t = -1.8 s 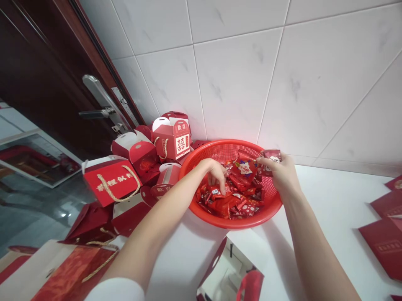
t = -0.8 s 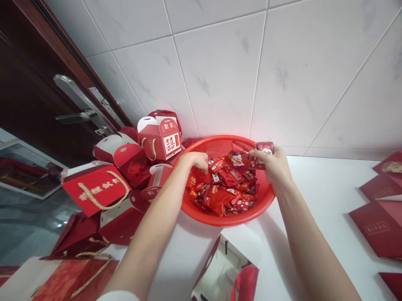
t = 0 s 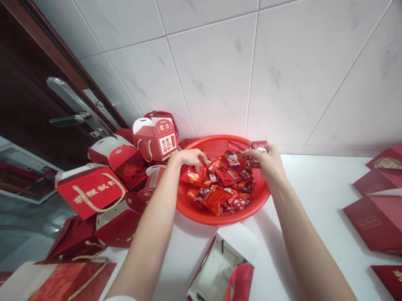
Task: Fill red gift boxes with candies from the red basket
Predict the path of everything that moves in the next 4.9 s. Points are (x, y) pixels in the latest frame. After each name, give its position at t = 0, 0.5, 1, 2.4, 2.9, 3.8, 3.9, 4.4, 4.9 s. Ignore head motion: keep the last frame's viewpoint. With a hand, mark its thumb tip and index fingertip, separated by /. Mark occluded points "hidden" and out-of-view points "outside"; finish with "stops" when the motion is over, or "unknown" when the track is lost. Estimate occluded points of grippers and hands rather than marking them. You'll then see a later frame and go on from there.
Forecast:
handful of red wrapped candies: (258, 150) (258, 150) (260, 150) (261, 150) (256, 151) (258, 149) (258, 150) (253, 151) (249, 156)
red candy packet with cartoon print: (193, 175) (206, 154) (204, 170) (210, 155) (210, 155) (210, 155) (210, 155) (210, 155) hidden
left hand: (197, 172)/(206, 166) (205, 150)/(209, 139) (206, 157)/(210, 152) (209, 149)/(211, 148) (207, 173)/(205, 173) (206, 197)/(205, 187) (212, 188)/(211, 180) (225, 164)/(217, 164) (233, 160)/(223, 157)
right hand: (244, 150)/(251, 147) (245, 149)/(251, 147) (247, 148)/(254, 147) (246, 148)/(255, 146) (242, 151)/(249, 148) (251, 142)/(253, 142) (251, 143)/(252, 142) (244, 141)/(246, 143) (239, 145)/(241, 151)

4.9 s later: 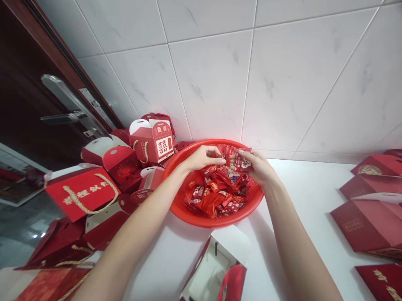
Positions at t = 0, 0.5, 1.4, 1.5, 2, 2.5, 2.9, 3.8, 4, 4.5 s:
left hand: (228, 163)/(219, 160) (230, 171)/(223, 163) (212, 163)/(217, 166) (214, 162)/(219, 163) (210, 166)/(212, 160) (210, 185)/(211, 181) (204, 194)/(201, 187) (221, 187)/(215, 182) (220, 191)/(213, 186) (213, 206)/(213, 194)

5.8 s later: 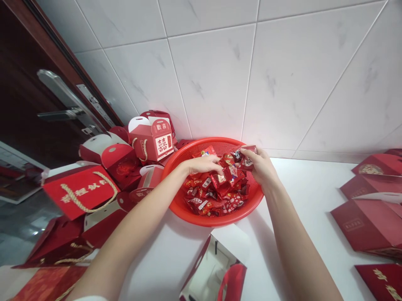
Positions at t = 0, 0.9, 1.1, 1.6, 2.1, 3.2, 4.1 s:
shiny red gift box with red cord handle: (214, 268) (214, 268) (214, 268) (214, 268) (214, 276) (215, 284) (210, 278)
handful of red wrapped candies: (245, 156) (247, 155) (250, 154) (265, 172) (214, 267) (208, 281) (200, 271)
left hand: (224, 174)/(220, 172) (228, 158)/(224, 151) (228, 155)/(223, 148) (225, 175)/(223, 169) (195, 298)/(195, 299) outside/(182, 295) outside/(192, 282)
right hand: (239, 148)/(241, 149) (244, 146)/(245, 147) (248, 145)/(249, 146) (258, 160)/(257, 161) (200, 277)/(200, 268) (202, 297)/(207, 299) (214, 266)/(203, 270)

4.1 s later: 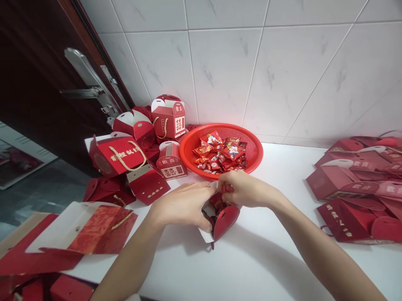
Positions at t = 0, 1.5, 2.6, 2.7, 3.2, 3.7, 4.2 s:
shiny red gift box with red cord handle: (219, 219) (218, 211) (214, 216) (214, 217) (220, 222) (232, 222) (261, 236)
left hand: (211, 229)/(214, 207) (219, 221)/(215, 195) (216, 209)/(217, 191) (216, 212)/(215, 199) (221, 224)/(216, 223) (245, 230)/(234, 218) (271, 272)/(268, 242)
right hand: (229, 196)/(222, 197) (234, 215)/(230, 198) (237, 238)/(233, 227) (235, 240)/(230, 224) (233, 216)/(234, 200) (241, 211)/(243, 202) (267, 267)/(271, 232)

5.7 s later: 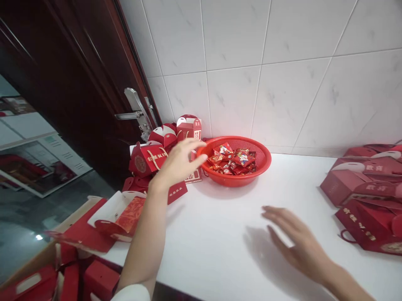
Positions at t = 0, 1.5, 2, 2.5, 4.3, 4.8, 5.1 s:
red gift box with gold lettering and gold rope handle: (149, 158) (151, 158) (149, 147) (244, 204) (249, 212) (249, 209) (249, 207)
left hand: (205, 155)/(207, 148) (155, 150)/(144, 143) (122, 138)/(124, 139) (229, 186)/(238, 186) (241, 227)/(231, 186) unknown
right hand: (277, 226)/(266, 217) (245, 262)/(234, 263) (246, 256)/(234, 254) (272, 204)/(260, 197) (272, 203)/(258, 188) (259, 149)/(254, 151) (248, 157)/(245, 159)

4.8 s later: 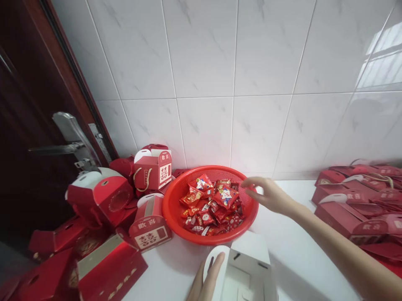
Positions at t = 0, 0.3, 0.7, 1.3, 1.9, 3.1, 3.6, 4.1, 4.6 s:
small bunch of dark red wrapped candies: hidden hidden (228, 186) (232, 204) (238, 182) stops
right hand: (247, 190)/(240, 193) (233, 194)/(230, 197) (230, 191)/(224, 186) (231, 213)/(236, 208) (237, 181)/(231, 175) (237, 176)/(237, 184) (235, 177)/(235, 183) (233, 178)/(233, 183) (235, 175)/(234, 179)

